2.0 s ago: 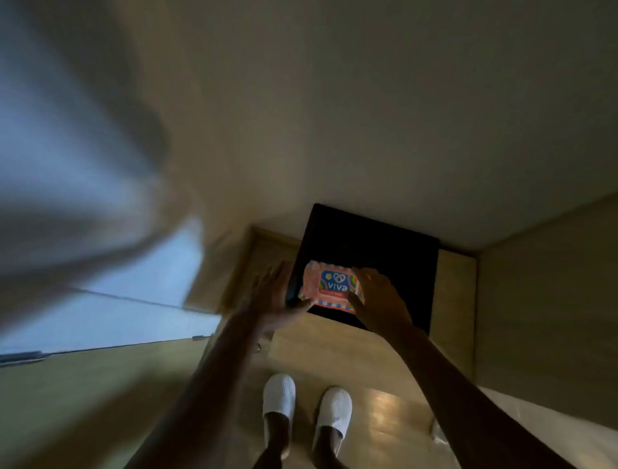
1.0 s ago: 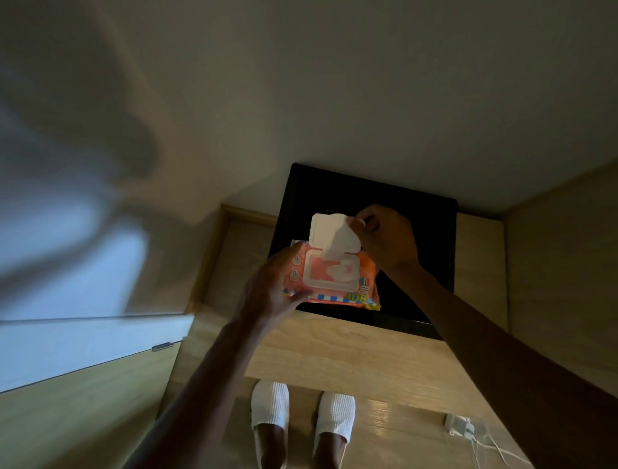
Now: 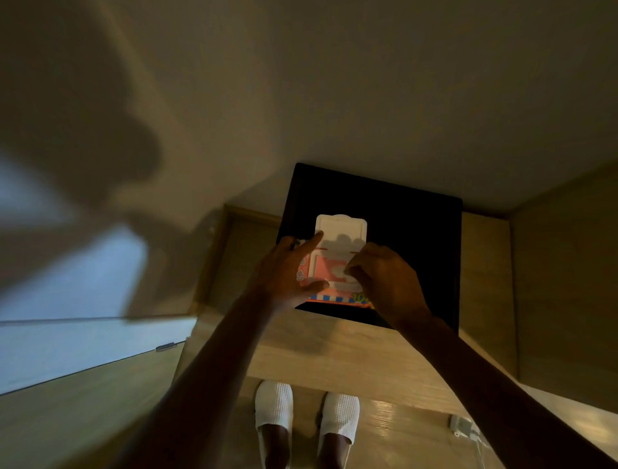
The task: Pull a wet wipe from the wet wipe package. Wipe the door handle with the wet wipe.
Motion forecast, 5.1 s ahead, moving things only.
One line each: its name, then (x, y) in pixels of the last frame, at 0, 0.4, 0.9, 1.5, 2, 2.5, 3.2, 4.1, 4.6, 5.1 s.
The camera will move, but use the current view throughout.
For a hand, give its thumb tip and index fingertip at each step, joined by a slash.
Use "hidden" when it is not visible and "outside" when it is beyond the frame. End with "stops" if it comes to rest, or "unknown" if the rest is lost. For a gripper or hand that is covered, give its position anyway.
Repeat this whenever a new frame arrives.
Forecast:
pink wet wipe package: (334, 275) (335, 275) (338, 276) (340, 276) (339, 276) (340, 276) (342, 276) (341, 294) stops
white wet wipe: (340, 271) (342, 270) (349, 258) (350, 253) (350, 257) (354, 252) (377, 218) outside hidden hidden
left hand: (326, 281)/(317, 228) (327, 282)/(318, 228) (327, 281)/(321, 230) (330, 282)/(321, 231) (328, 281)/(320, 231) (331, 284)/(322, 233) (333, 287)/(322, 236) (320, 273)/(313, 245) unknown
right hand: (348, 268)/(349, 261) (351, 276)/(353, 272) (370, 257)/(370, 258) (360, 240)/(358, 235) (355, 248)/(351, 236) (360, 237)/(357, 233) (402, 183)/(397, 177) outside/(601, 91) unknown

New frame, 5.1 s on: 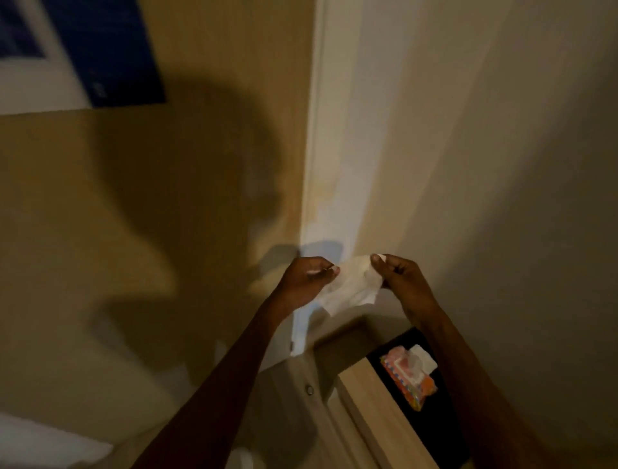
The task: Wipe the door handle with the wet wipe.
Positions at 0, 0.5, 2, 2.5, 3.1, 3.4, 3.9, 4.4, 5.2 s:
white wet wipe: (352, 283) (121, 292) outside outside outside outside outside outside outside
left hand: (336, 270)/(334, 278) (81, 269)/(99, 271) outside outside outside outside outside outside outside
right hand: (373, 259)/(366, 265) (152, 258)/(148, 258) outside outside outside outside outside outside outside

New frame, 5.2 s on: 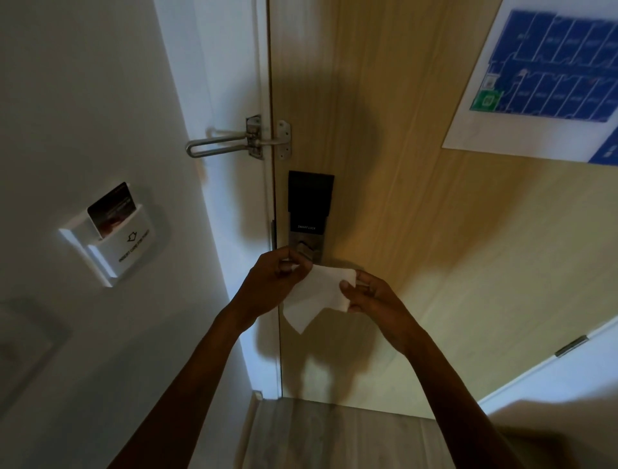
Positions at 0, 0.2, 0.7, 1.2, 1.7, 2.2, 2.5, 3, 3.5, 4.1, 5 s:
white wet wipe: (317, 293) (315, 291) (313, 289) (312, 288) (316, 318) (326, 289) (328, 288) (310, 294) (312, 298) (310, 294) (330, 296)
left hand: (307, 263)/(309, 266) (308, 263)/(308, 266) (298, 259)/(298, 263) (296, 258)/(297, 262) (304, 290)/(305, 289) (311, 272)/(308, 270) (304, 266)/(299, 266) (296, 279)/(297, 272) (296, 278)/(297, 272) (298, 278)/(297, 270) (304, 274)/(299, 269)
right hand: (341, 284)/(338, 274) (331, 288)/(331, 276) (333, 302)/(332, 275) (339, 311)/(336, 283) (340, 311)/(337, 297) (350, 280)/(348, 274) (352, 279)/(355, 272) (310, 297)/(310, 277) (310, 292)/(313, 286) (307, 287)/(311, 282) (335, 298)/(332, 287)

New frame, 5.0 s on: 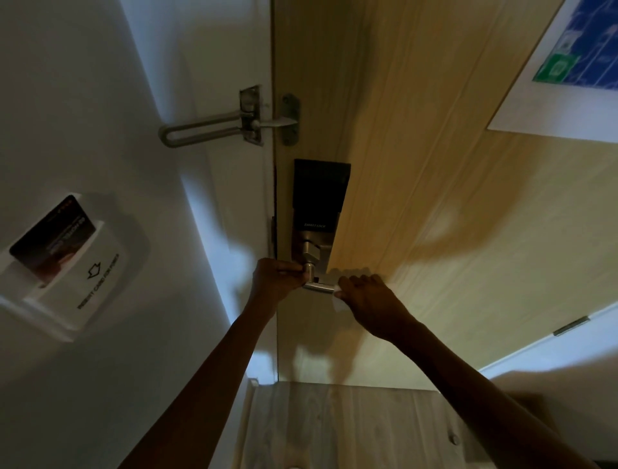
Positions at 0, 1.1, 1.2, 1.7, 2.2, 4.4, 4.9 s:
white wet wipe: (340, 298) (364, 303) (374, 306) (380, 267) (366, 298) (334, 298) (337, 299)
right hand: (345, 300)/(341, 287) (362, 301)/(361, 285) (375, 306)/(373, 294) (379, 268)/(378, 259) (371, 295)/(357, 279) (340, 301)/(338, 285) unknown

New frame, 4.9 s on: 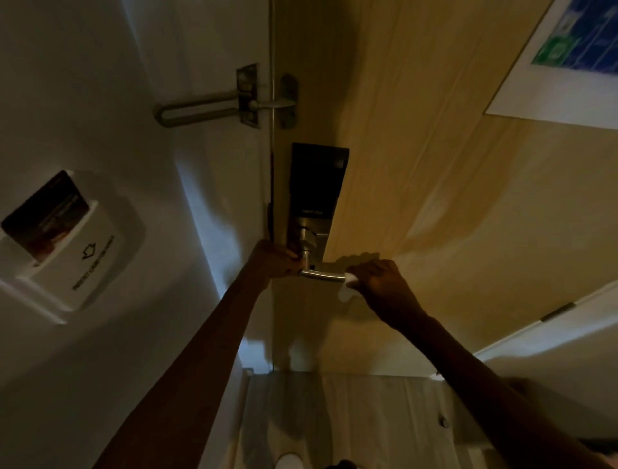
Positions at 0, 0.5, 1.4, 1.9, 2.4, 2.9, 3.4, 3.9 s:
white wet wipe: (333, 286) (336, 286) (320, 285) (315, 284) (304, 278) (316, 279) (315, 279) (324, 282)

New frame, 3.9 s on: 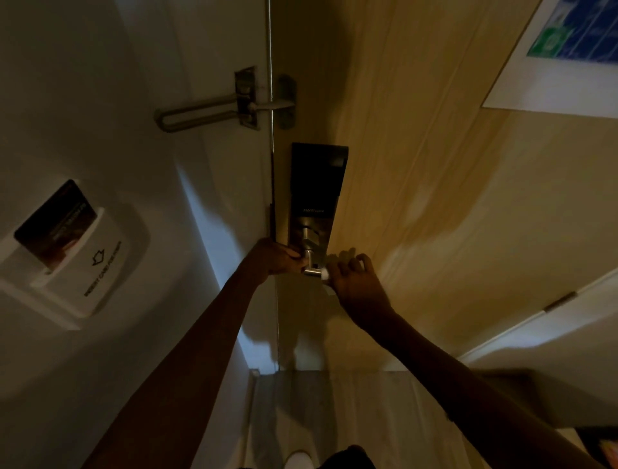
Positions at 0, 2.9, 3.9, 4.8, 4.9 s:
white wet wipe: (327, 280) (349, 285) (362, 281) (331, 286) (342, 286)
right hand: (329, 278)/(338, 265) (345, 279)/(345, 268) (360, 278)/(354, 266) (330, 284)/(334, 273) (344, 286)/(344, 272)

